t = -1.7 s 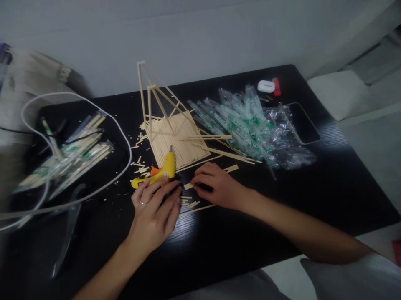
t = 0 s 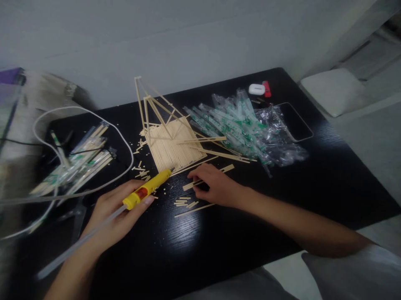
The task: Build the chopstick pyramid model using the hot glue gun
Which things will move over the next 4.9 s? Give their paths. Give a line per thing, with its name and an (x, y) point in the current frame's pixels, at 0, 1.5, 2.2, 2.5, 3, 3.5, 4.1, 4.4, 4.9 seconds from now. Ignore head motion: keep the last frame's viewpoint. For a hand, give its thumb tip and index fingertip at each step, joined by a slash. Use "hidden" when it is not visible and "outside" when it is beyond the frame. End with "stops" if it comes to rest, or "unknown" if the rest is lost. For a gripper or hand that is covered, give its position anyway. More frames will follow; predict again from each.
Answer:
yellow hot glue gun: (147, 189) (160, 198) (166, 195) (165, 195) (161, 196) (167, 196) (163, 199) (159, 200) (155, 202)
left hand: (149, 196)/(148, 191) (164, 203)/(157, 210) (169, 201)/(165, 204) (169, 201)/(165, 202) (166, 201)/(160, 207) (171, 201)/(167, 205) (166, 204)/(161, 209) (162, 206)/(158, 211) (156, 207)/(154, 211)

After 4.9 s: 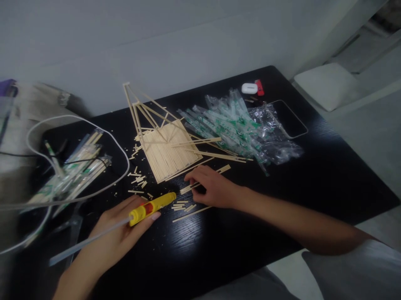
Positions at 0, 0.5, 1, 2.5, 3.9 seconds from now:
yellow hot glue gun: (151, 208) (159, 206) (160, 203) (156, 201) (149, 201)
left hand: (153, 213)/(151, 217) (162, 212)/(159, 214) (164, 210)/(162, 212) (160, 207)/(156, 212) (153, 207)/(150, 213)

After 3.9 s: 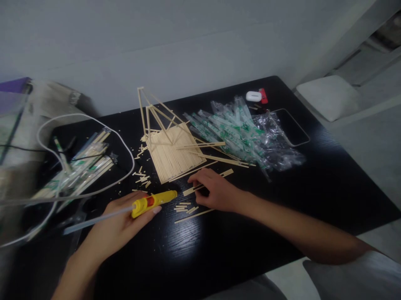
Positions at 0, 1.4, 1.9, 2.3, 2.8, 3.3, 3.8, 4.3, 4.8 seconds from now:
yellow hot glue gun: (153, 201) (162, 176) stops
left hand: (157, 207)/(154, 212) (169, 200)/(173, 196) (178, 202)/(185, 197) stops
right hand: (198, 191)/(189, 186) (198, 191)/(196, 194) stops

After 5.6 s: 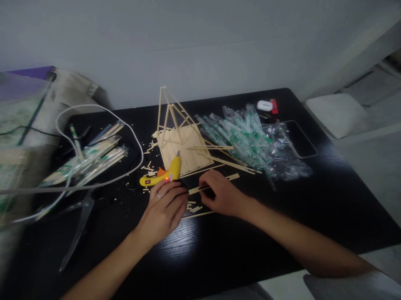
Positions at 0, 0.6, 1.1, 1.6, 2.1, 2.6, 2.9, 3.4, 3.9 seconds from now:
left hand: (185, 200)/(192, 196) (187, 201)/(193, 197) (186, 201)/(194, 196) (185, 201)/(194, 197) (187, 212)/(187, 221) unknown

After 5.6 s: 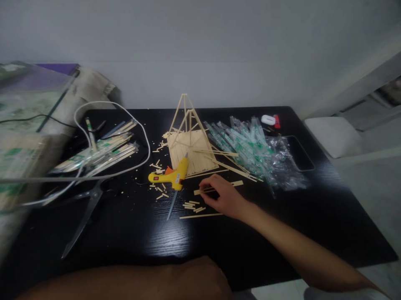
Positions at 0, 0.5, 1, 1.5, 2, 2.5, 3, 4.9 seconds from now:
left hand: outside outside (190, 207)/(193, 203) (195, 191)/(196, 192) (195, 191)/(197, 190) (195, 190)/(199, 192) (196, 189)/(200, 193) (194, 192)/(195, 194)

